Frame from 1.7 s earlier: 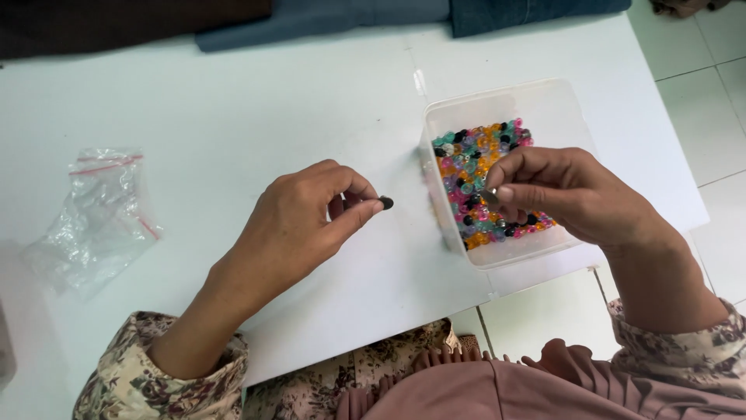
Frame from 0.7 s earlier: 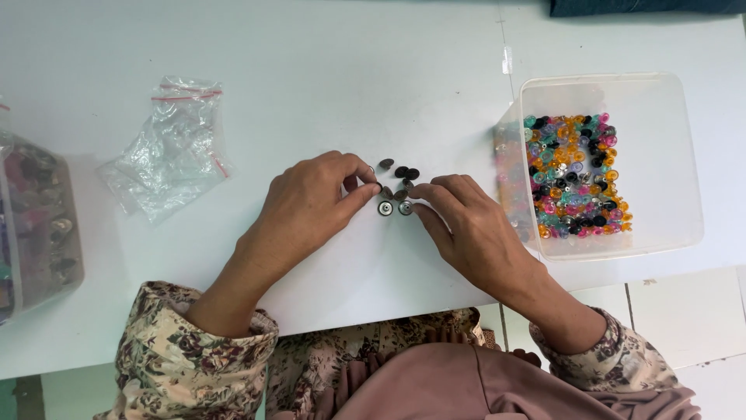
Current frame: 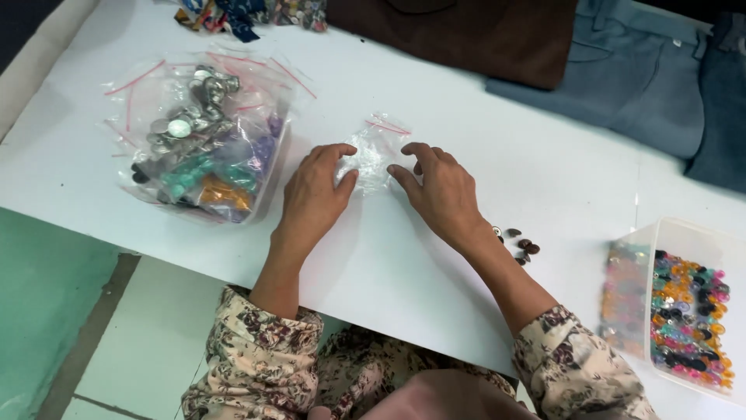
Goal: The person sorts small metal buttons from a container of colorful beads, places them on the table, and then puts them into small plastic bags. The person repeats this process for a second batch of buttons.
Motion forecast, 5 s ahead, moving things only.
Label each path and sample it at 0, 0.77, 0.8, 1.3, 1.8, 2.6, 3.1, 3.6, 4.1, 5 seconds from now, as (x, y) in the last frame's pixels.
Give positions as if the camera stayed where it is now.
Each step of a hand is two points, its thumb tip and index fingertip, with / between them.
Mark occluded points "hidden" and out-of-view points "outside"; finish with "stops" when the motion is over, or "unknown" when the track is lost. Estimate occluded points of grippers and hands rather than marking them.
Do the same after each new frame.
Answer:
small clear zip bag with red seal: (373, 157) (430, 182) (439, 185) (552, 184) (556, 211) (528, 216) (522, 224) (508, 202) (508, 208) (507, 213)
round metal button: (513, 232) (513, 232) (513, 232) (513, 232) (513, 232) hidden hidden hidden (523, 223) (494, 213)
left hand: (352, 173)/(351, 151) (412, 163)/(420, 163) (422, 164)/(432, 165) (540, 183)/(566, 135) (535, 197)/(541, 190) (538, 252)/(555, 186) (535, 253)/(549, 212) (520, 231)/(527, 190) (518, 237)/(526, 196) (518, 240)/(529, 198)
right hand: (398, 169)/(409, 153) (459, 187)/(457, 155) (466, 193)/(465, 160) (569, 211)/(585, 181) (571, 211)/(589, 195) (542, 242)/(539, 237) (542, 247)/(533, 216) (529, 232)/(536, 219) (526, 234)/(526, 224) (547, 222)/(554, 200)

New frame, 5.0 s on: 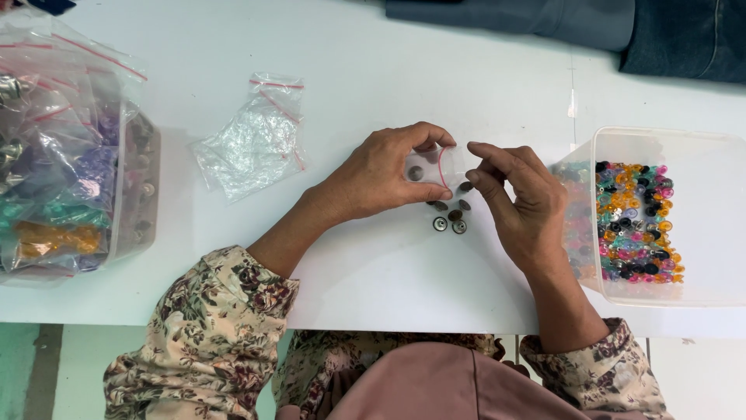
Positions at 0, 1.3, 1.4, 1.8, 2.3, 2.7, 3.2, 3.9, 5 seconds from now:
small clear zip bag with red seal: (429, 169) (420, 146) (424, 152) (432, 166) (440, 177) (438, 177) (428, 147) (426, 146) (442, 176)
round metal button: (441, 205) (441, 205) (441, 205) (441, 205) (441, 205) (441, 205) (441, 205) (449, 195) (485, 182)
round metal button: (415, 173) (398, 156) (402, 162) (407, 171) (415, 182) (415, 183) hidden hidden hidden
round metal button: (464, 205) (465, 196) (466, 194) (468, 186) (472, 175) hidden hidden hidden hidden
left hand: (446, 199)/(449, 147) (440, 181)/(441, 121) (443, 187)/(447, 130) (448, 199)/(453, 144) (455, 213)/(460, 157) (455, 211)/(460, 156) (444, 181)/(445, 123) (440, 180)/(442, 129) (447, 207)/(456, 157)
right hand: (474, 170)/(474, 144) (469, 199)/(459, 188) (469, 197)/(459, 190) (487, 169)/(484, 159) (475, 174)/(473, 158) (479, 175)/(474, 161) (476, 177)/(478, 162) (458, 196)/(451, 190) (491, 168)/(488, 159)

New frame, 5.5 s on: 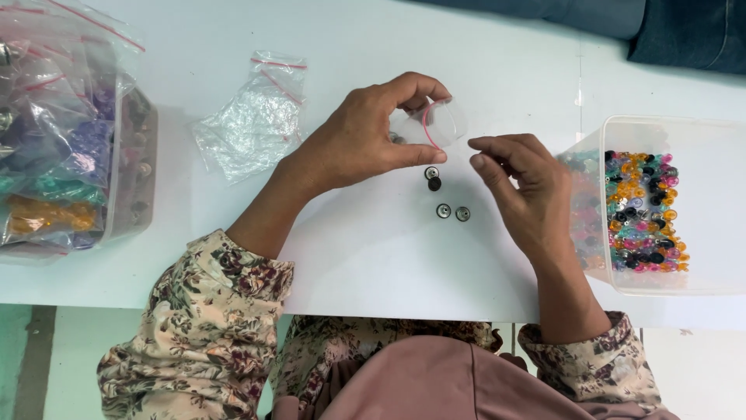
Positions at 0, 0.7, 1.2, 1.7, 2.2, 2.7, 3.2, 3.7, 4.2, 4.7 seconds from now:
small clear zip bag with red seal: (427, 126) (430, 134) (435, 152) (435, 155) (438, 156) (410, 115) (421, 129) (438, 160) (437, 160) (442, 171)
round metal button: (443, 210) (443, 210) (443, 210) (443, 210) (443, 210) (443, 210) (440, 214) (476, 165) hidden hidden
round metal button: (463, 213) (463, 213) (463, 213) (463, 213) (463, 213) (461, 211) hidden hidden hidden (455, 172)
round metal button: (431, 173) (432, 175) (473, 156) (423, 160) hidden hidden hidden hidden hidden hidden
left hand: (444, 161)/(447, 105) (440, 167)/(444, 115) (444, 185)/(450, 131) (444, 188)/(450, 135) (442, 188)/(451, 136) (428, 150)/(427, 93) (436, 165)/(439, 111) (442, 190)/(452, 138) (444, 192)/(454, 139) (451, 207)/(464, 150)
right hand: (476, 158)/(474, 145) (440, 184)/(436, 174) (480, 157)/(481, 147) (481, 159)/(480, 146) (484, 163)/(483, 149) (448, 223)/(439, 205) (448, 216)/(441, 212) (477, 167)/(482, 159) (475, 165)/(475, 153) (485, 167)/(485, 157)

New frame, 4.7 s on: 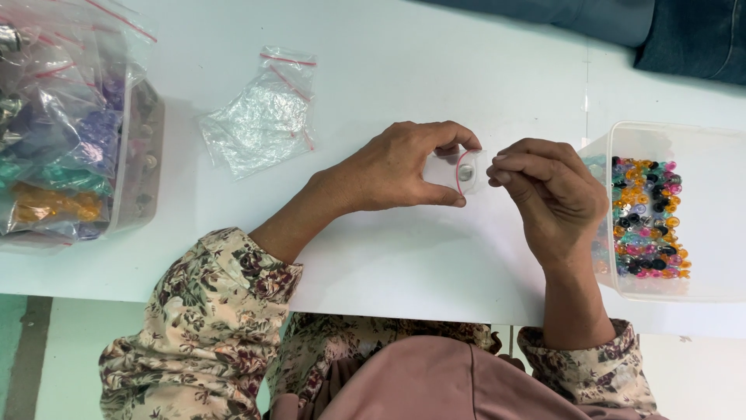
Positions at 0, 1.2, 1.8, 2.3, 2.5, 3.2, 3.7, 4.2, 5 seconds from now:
small clear zip bag with red seal: (452, 171) (475, 126) (486, 132) (487, 127) (487, 142) (481, 135) (488, 145) (481, 135) (476, 143)
left hand: (460, 207)/(475, 151) (459, 170)/(469, 116) (464, 148)/(463, 138) (470, 158)/(460, 141) (465, 162)/(456, 151) (465, 137)/(456, 152) (472, 153)/(460, 162) (465, 137)/(456, 148) (467, 149)/(459, 149)
right hand: (496, 168)/(496, 159) (478, 142)/(465, 150) (477, 159)/(478, 151) (481, 150)/(480, 143) (489, 153)/(484, 153) (489, 144)/(480, 161) (481, 151)/(478, 155) (467, 152)/(467, 159) (480, 152)/(478, 165)

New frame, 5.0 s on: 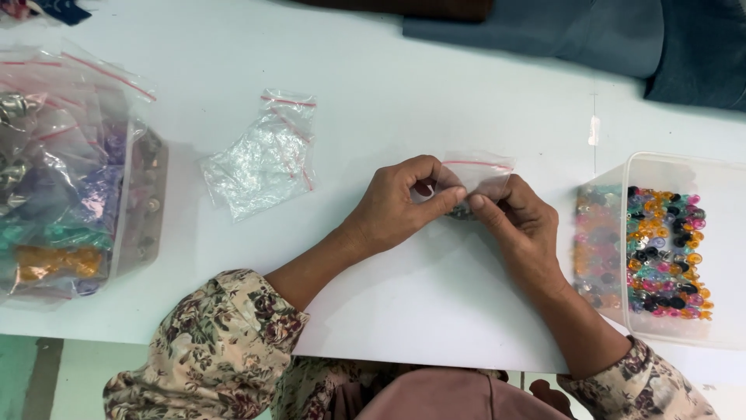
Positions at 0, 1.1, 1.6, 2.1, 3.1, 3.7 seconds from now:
small clear zip bag with red seal: (473, 184) (466, 214) (454, 208) (468, 183) outside outside
left hand: (462, 195)/(455, 192) (467, 211)/(470, 206) (452, 183)/(455, 179) (452, 190)/(447, 191) outside (21, 210)/outside
right hand: (477, 196)/(476, 208) (496, 212)/(489, 208) (435, 233)/(438, 231) (459, 206)/(458, 209) outside outside

